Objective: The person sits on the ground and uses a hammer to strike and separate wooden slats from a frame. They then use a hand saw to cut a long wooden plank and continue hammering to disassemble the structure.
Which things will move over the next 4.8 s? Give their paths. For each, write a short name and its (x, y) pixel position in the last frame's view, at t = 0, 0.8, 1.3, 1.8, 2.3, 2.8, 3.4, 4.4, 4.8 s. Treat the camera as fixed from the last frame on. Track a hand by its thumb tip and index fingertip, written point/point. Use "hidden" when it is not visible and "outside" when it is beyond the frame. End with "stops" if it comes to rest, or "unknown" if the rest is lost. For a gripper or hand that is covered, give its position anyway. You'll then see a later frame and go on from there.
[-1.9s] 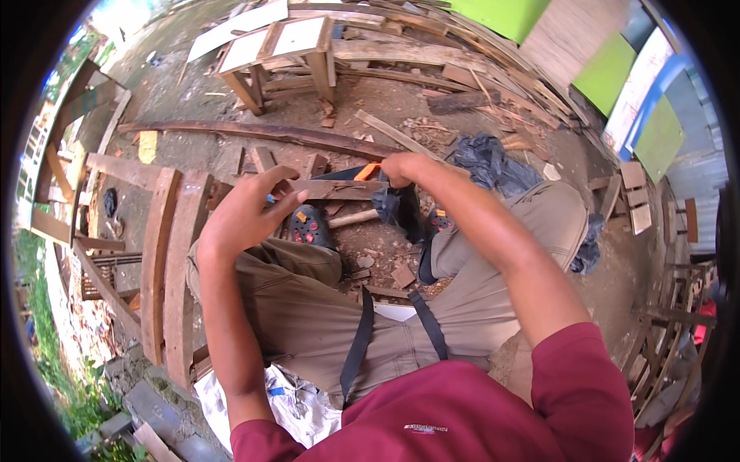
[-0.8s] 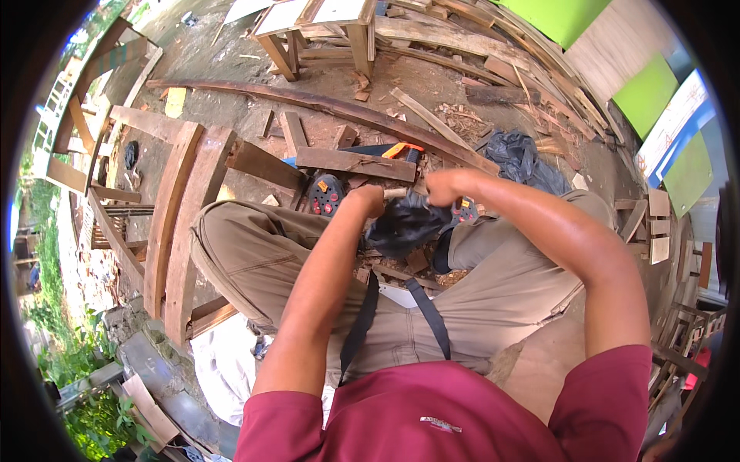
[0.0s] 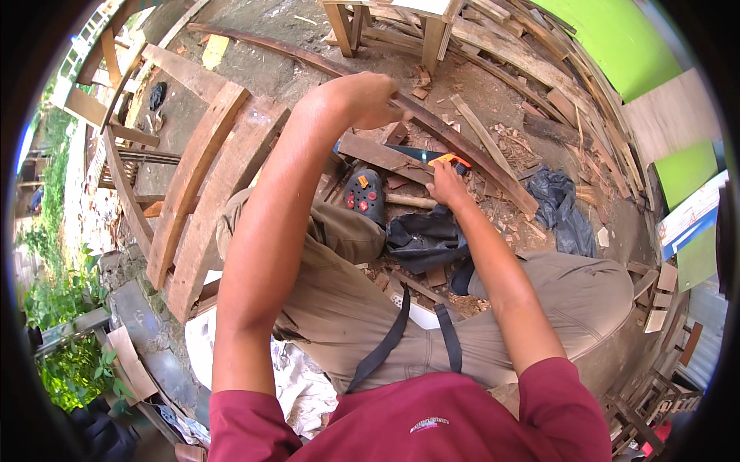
wooden-handled claw hammer: (409, 201) (404, 200) (404, 208) (529, 203) (565, 178) (541, 173) (524, 184) (571, 211) (559, 192)
long dark wooden plank: (399, 102) (399, 102) (399, 102) (399, 102) (399, 102) (399, 102) (448, 106) (440, 121) (448, 121)
left hand: (402, 114)/(387, 97) (405, 102)/(389, 81) (392, 94)/(374, 73) (420, 99)/(404, 77) (453, 123)/(439, 102) (470, 128)/(463, 120) (466, 132)/(458, 131) (464, 131)/(456, 132) (505, 166)/(503, 166)
right hand: (427, 184)/(436, 163) (417, 205)/(418, 198) (414, 216)/(409, 206) (533, 183)/(525, 178) (554, 152)/(554, 150) (525, 193)/(533, 188) (510, 202)/(518, 207) (573, 220)/(577, 235) (559, 204)/(567, 217)

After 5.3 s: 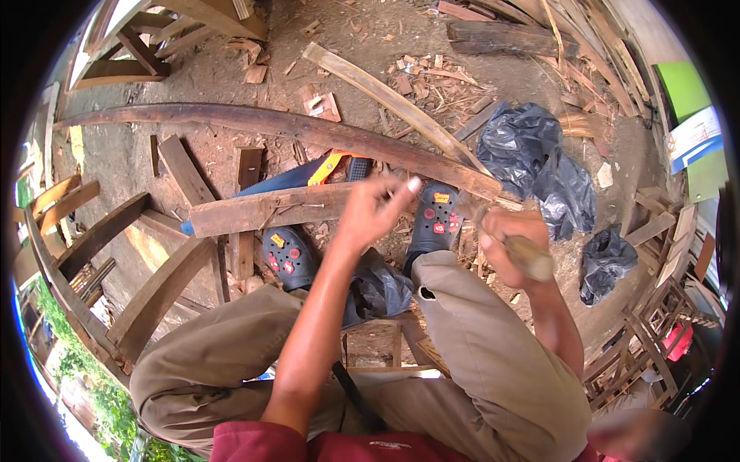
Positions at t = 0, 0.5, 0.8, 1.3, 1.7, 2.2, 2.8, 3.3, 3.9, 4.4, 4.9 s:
wooden-handled claw hammer: (509, 240) (405, 190) (524, 222) (516, 218) (449, 205) (272, 160) (376, 189) (459, 187) (380, 179) (238, 142) (243, 144)
long dark wooden plank: (295, 126) (284, 124) (282, 125) (257, 120) (257, 120) (245, 113) (243, 114) (238, 123) (238, 123) (223, 111) (231, 109)
left hand: (413, 184)/(409, 191) (352, 98)/(347, 89) (352, 98)/(347, 90) (439, 186)/(444, 187) (259, 132)/(279, 133) (243, 71)/(227, 67) (246, 70)/(233, 69) (365, 143)/(376, 144) (311, 161)/(330, 168) (228, 85)/(214, 79) (229, 85)/(221, 79)
right hand: (478, 242)/(498, 250) (383, 198)/(404, 198) (518, 221)/(525, 235) (519, 227)/(532, 235) (415, 201)/(442, 213) (254, 170)/(259, 158) (350, 191)/(379, 202) (492, 183)/(502, 204) (367, 176)/(408, 192) (212, 162)/(242, 146) (221, 166)/(240, 155)

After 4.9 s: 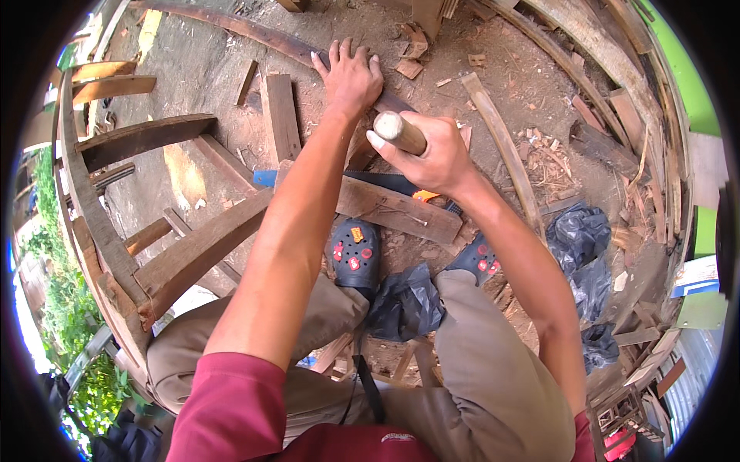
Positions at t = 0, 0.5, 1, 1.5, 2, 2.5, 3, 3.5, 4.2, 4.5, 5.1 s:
wooden-handled claw hammer: (408, 139) (519, 227) (416, 101) (409, 91) (502, 166) (523, 166) (552, 190) (535, 196) (396, 97) (361, 95) (479, 151)
long dark wooden plank: (364, 84) (363, 89) (362, 83) (366, 86) (372, 92) (384, 100) (389, 99) (382, 100) (371, 97) (358, 85) (378, 98)
right hand: (376, 146)/(395, 145) (500, 205)/(506, 227) (378, 101)/(400, 109) (378, 86)/(398, 101) (518, 146)/(517, 173) (509, 127)/(512, 148) (590, 160)/(571, 177) (523, 162)/(525, 188) (363, 94)/(380, 91) (340, 96)/(356, 93) (452, 142)/(458, 160)

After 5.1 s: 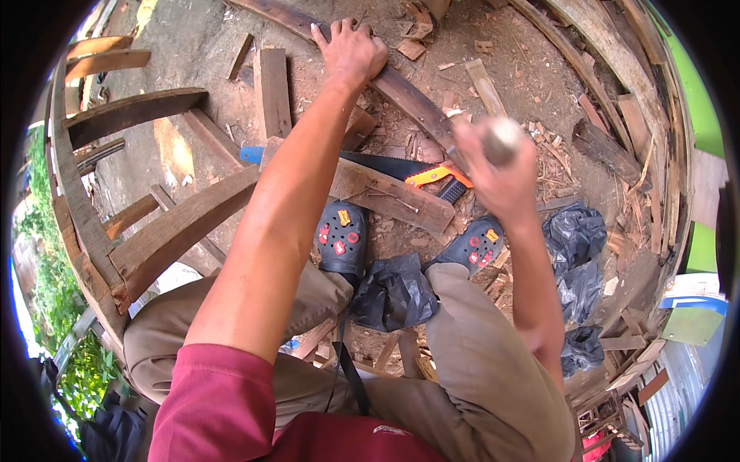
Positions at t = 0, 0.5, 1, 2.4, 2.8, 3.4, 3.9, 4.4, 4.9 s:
wooden-handled claw hammer: (486, 139) (405, 79) (433, 140) (575, 307) (569, 312) (560, 301) (561, 293) (571, 287) (546, 208)
long dark wooden plank: (379, 76) (362, 61) (378, 70) (445, 137) (445, 137) (394, 97) (415, 68) (427, 80) (427, 80)
left hand: (372, 39)/(363, 28) (377, 45)/(366, 32) (380, 43)/(371, 32) (516, 265)/(517, 264) (507, 204)/(506, 179) (419, 116)/(373, 97) (468, 111)/(446, 80) (426, 75)/(418, 64) (418, 65)/(407, 54)
right hand: (457, 126)/(461, 146) (358, 72)/(373, 66) (397, 134)/(420, 147) (585, 329)/(576, 332) (560, 325)/(564, 329) (550, 307)/(555, 313) (549, 299)/(556, 307) (556, 273)/(559, 291) (525, 188)/(527, 213)

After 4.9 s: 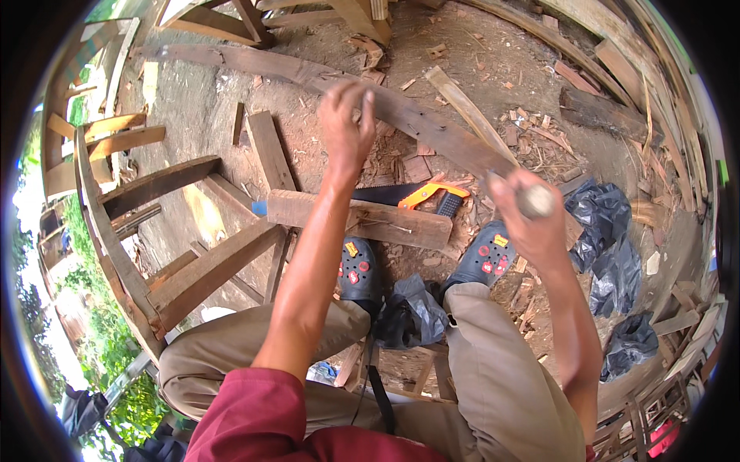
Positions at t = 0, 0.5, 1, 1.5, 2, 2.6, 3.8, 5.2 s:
wooden-handled claw hammer: (523, 196) (380, 101) (386, 98) (406, 96) (393, 87) (392, 94) (411, 102) (386, 163)
long dark wooden plank: (384, 106) (350, 86) (363, 92) (367, 92) (372, 96) (368, 98) (372, 98) (377, 103)
left hand: (373, 96)/(363, 88) (362, 68)/(349, 57) (364, 67)/(352, 60) (365, 68)/(350, 60) (363, 68)/(355, 63) (360, 73)/(350, 62) (353, 68)/(350, 68) (353, 62)/(354, 67)
right hand: (491, 182)/(505, 208) (338, 104)/(376, 112) (345, 93)/(371, 100) (361, 84)/(387, 104) (333, 63)/(365, 76) (321, 65)/(363, 76) (369, 88)/(385, 106) (361, 168)/(384, 176)

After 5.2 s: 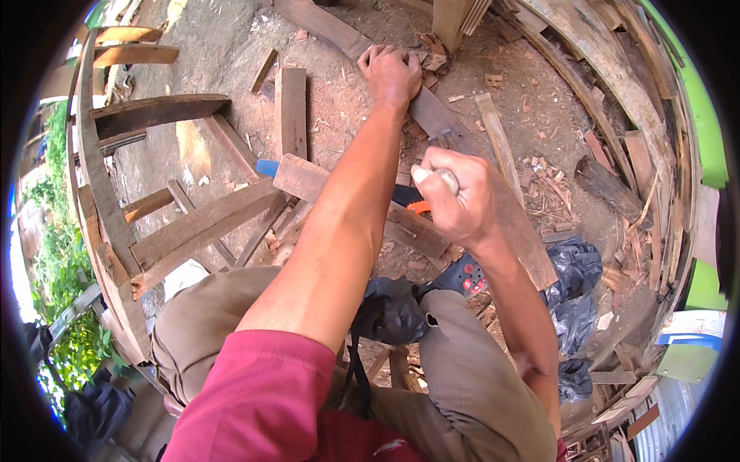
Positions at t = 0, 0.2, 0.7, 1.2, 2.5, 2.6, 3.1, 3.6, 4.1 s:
wooden-handled claw hammer: (445, 179) (456, 194) (476, 172) (464, 165) (389, 176) (386, 174) (425, 207) (409, 197) (431, 224)
long dark wooden plank: (419, 102) (428, 105) (430, 103) (382, 79) (337, 132) stops
left hand: (414, 55)/(410, 59) (422, 61)/(418, 65) (427, 55)/(418, 61) (368, 35)/(367, 42) (361, 175)/(378, 174) (359, 165)/(377, 165) (425, 157)/(458, 178) (419, 159)/(445, 162) (437, 197)/(445, 195)
right hand: (422, 175)/(436, 188) (437, 202)/(452, 211) (457, 155)/(468, 184) (459, 131)/(467, 168) (416, 151)/(409, 161) (416, 157)/(403, 165) (410, 193)/(412, 195) (392, 212)/(402, 212) (408, 241)/(418, 238)

